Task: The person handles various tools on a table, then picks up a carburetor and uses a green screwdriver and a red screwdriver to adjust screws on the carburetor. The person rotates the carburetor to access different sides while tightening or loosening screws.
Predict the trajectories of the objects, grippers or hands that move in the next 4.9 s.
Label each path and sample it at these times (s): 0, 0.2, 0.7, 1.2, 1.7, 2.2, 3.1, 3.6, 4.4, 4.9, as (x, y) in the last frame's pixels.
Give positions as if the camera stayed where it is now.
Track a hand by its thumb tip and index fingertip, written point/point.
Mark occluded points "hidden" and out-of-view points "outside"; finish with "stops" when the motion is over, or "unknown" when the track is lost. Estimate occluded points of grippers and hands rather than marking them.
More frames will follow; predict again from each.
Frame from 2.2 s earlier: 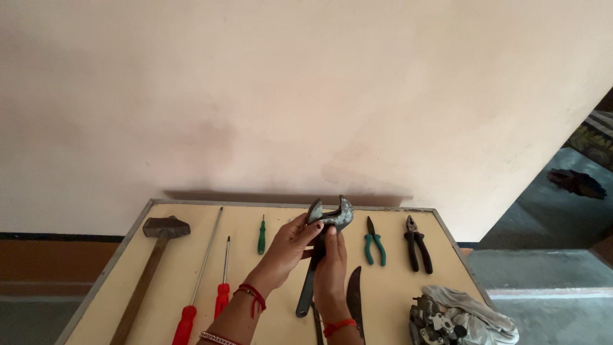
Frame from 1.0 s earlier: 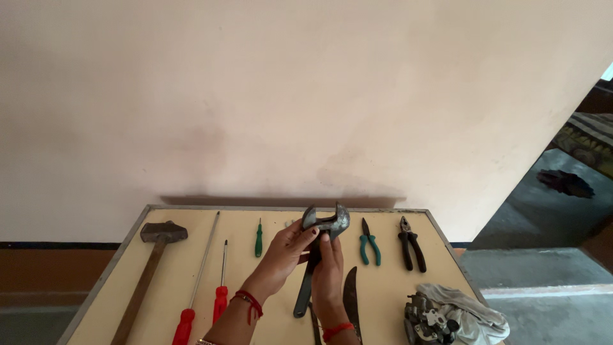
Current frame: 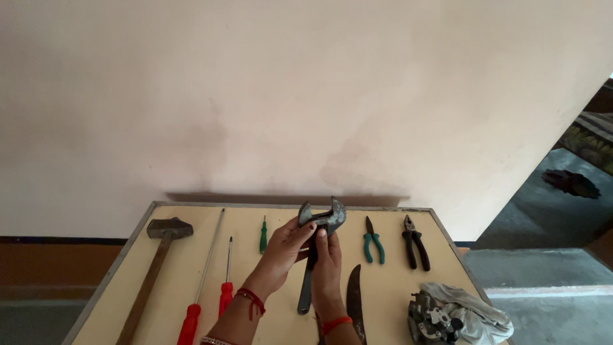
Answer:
large adjustable wrench: (312, 255) (310, 256) (301, 267) (294, 295) (294, 323) (289, 329) (287, 330) (282, 332) stops
small black spanner: (319, 328) (319, 328) (319, 328) (319, 328) (319, 328) (319, 328) (319, 328) (317, 317) (314, 308) (310, 305)
left hand: (310, 224)/(319, 223) (309, 223)/(318, 224) (295, 228)/(302, 233) (288, 242)/(296, 252) (281, 269)/(288, 276) (281, 284)/(286, 288) (284, 292)/(287, 297) (278, 297)/(280, 291) (305, 303)/(310, 302) (307, 303)/(319, 297)
right hand: (324, 230)/(311, 224) (322, 230)/(309, 225) (309, 250)/(294, 256) (303, 268)/(294, 283) (289, 308)/(302, 293) (284, 321)/(295, 309) (281, 319)/(293, 311) (312, 317)/(324, 310) (319, 305)/(314, 311) (335, 308)/(333, 304)

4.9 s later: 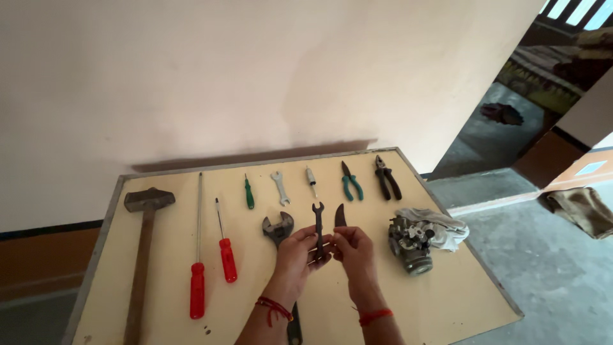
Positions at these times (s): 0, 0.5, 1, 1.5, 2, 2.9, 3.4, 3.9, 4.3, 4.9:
small black spanner: (319, 233) (320, 225) (333, 226) (337, 230) (325, 245) (331, 247) (329, 252) stops
long curved dark knife: (341, 220) (341, 220) (341, 220) (341, 220) (341, 220) (341, 220) (365, 258) (374, 245) (405, 214) (427, 198)
left hand: (312, 235)/(321, 229) (315, 229)/(319, 221) (328, 237)/(327, 224) (326, 248)/(326, 233) (313, 258)/(311, 246) (311, 256)/(308, 249) (311, 259)/(308, 255) (338, 232)/(327, 230) (376, 170)/(378, 173) (392, 163)/(399, 161)
right hand: (337, 234)/(335, 232) (350, 233)/(343, 228) (342, 220)/(337, 214) (344, 227)/(335, 225) (347, 234)/(339, 233) (339, 258)/(356, 241) (340, 255)/(353, 247) (348, 239)/(352, 236) (367, 215)/(371, 218) (381, 204)/(373, 206)

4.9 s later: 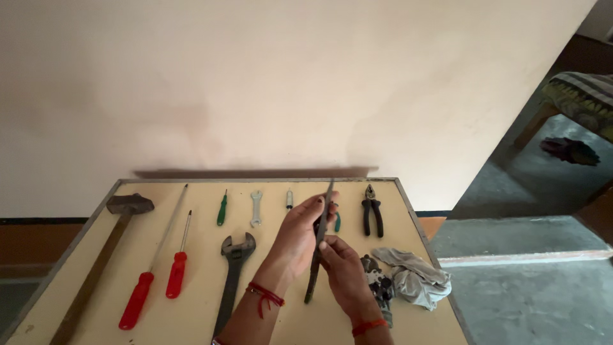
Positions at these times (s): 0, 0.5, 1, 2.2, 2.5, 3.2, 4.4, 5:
long curved dark knife: (319, 244) (323, 242) (327, 240) (305, 254) (301, 253) (311, 246) (331, 245) (315, 258)
left hand: (321, 199)/(338, 198) (323, 195)/(327, 202) (320, 183)/(331, 187) (308, 198)/(323, 207) (299, 198)/(310, 220) (315, 191)/(316, 210) (330, 205)/(321, 207) (313, 231)/(313, 235)
right hand: (323, 242)/(314, 242) (331, 217)/(323, 223) (334, 221)/(327, 227) (310, 231)/(306, 229) (307, 230)/(303, 235) (318, 247)/(319, 242) (322, 255)/(319, 258) (316, 261)/(320, 255)

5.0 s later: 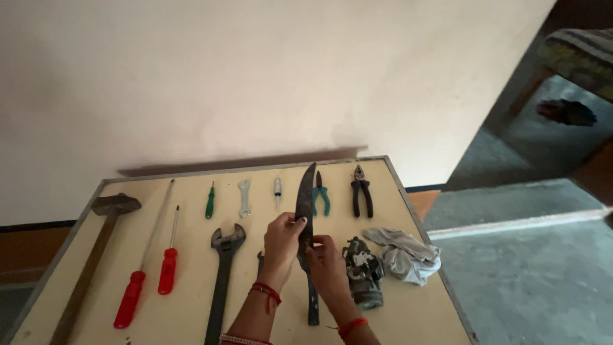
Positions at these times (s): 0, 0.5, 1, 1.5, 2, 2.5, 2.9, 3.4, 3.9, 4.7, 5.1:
long curved dark knife: (306, 244) (301, 274) (303, 285) (300, 291) (301, 282) (293, 251) (293, 251) hidden hidden hidden hidden
metal carburetor: (363, 272) (363, 272) (355, 269) (353, 271) (356, 274) (343, 249) (340, 233) (331, 216) (322, 192) (352, 173) (344, 171)
left hand: (303, 218)/(304, 222) (297, 243)/(297, 245) (305, 256)/(306, 254) (305, 263)/(296, 268) (319, 262)/(306, 273) (334, 216)/(330, 233) (328, 208)/(333, 216) (325, 191)/(313, 192) (330, 172)/(310, 161) (339, 149)/(324, 147) (338, 143)/(319, 140)
right hand: (309, 247)/(314, 241) (351, 261)/(361, 247) (356, 265)/(367, 249) (357, 253)/(368, 246) (363, 248)/(361, 250) (346, 225)/(345, 225) (343, 221)/(344, 212) (372, 191)/(360, 200) (360, 183)/(335, 183) (418, 169)/(377, 156) (381, 168)/(369, 163)

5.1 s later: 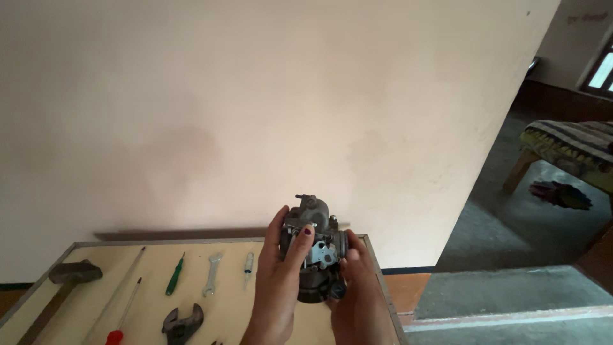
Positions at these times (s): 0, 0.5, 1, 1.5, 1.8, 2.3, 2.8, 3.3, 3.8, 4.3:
metal carburetor: (314, 250) (322, 254) (331, 257) (331, 259) (327, 254) (332, 250) (332, 264) (325, 265) (337, 267) (342, 268)
left hand: (306, 221)/(292, 212) (328, 245)/(299, 218) (329, 263)/(315, 229) (331, 249)/(316, 231) (318, 238)/(318, 228) (332, 248)/(320, 221) (309, 238)/(321, 236) (297, 231)/(310, 237) (333, 256)/(304, 236) (326, 244)/(330, 231)
right hand: (357, 247)/(347, 237) (359, 248)/(347, 235) (374, 250)/(357, 233) (372, 250)/(350, 238) (368, 247)/(354, 236) (375, 256)/(366, 228) (382, 246)/(353, 235) (364, 244)/(340, 230) (382, 250)/(342, 243) (383, 251)/(346, 240)

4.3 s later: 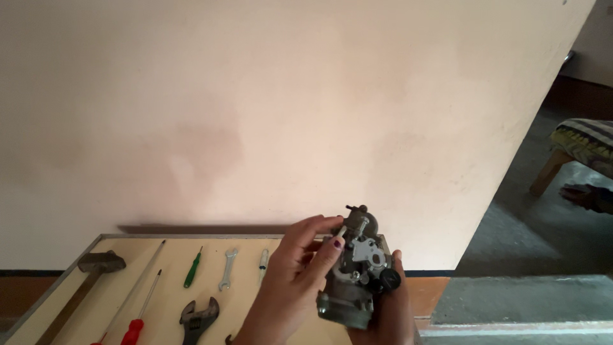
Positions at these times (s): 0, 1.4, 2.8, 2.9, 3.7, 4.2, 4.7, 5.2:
metal carburetor: (355, 268) (361, 273) (349, 252) (351, 252) (343, 250) (339, 260) (340, 257) (335, 261)
left hand: (337, 244)/(343, 231) (350, 242)/(356, 214) (317, 236)/(318, 231) (320, 240)/(319, 234) (293, 229)/(312, 227) (316, 240)/(316, 232) (327, 242)/(318, 228) (331, 239)/(317, 234)
right hand: (398, 253)/(360, 240) (396, 254)/(362, 245) (394, 255)/(372, 229) (395, 254)/(374, 231) (395, 250)/(364, 225) (362, 250)/(356, 231) (358, 251)/(363, 238) (341, 265)/(356, 235)

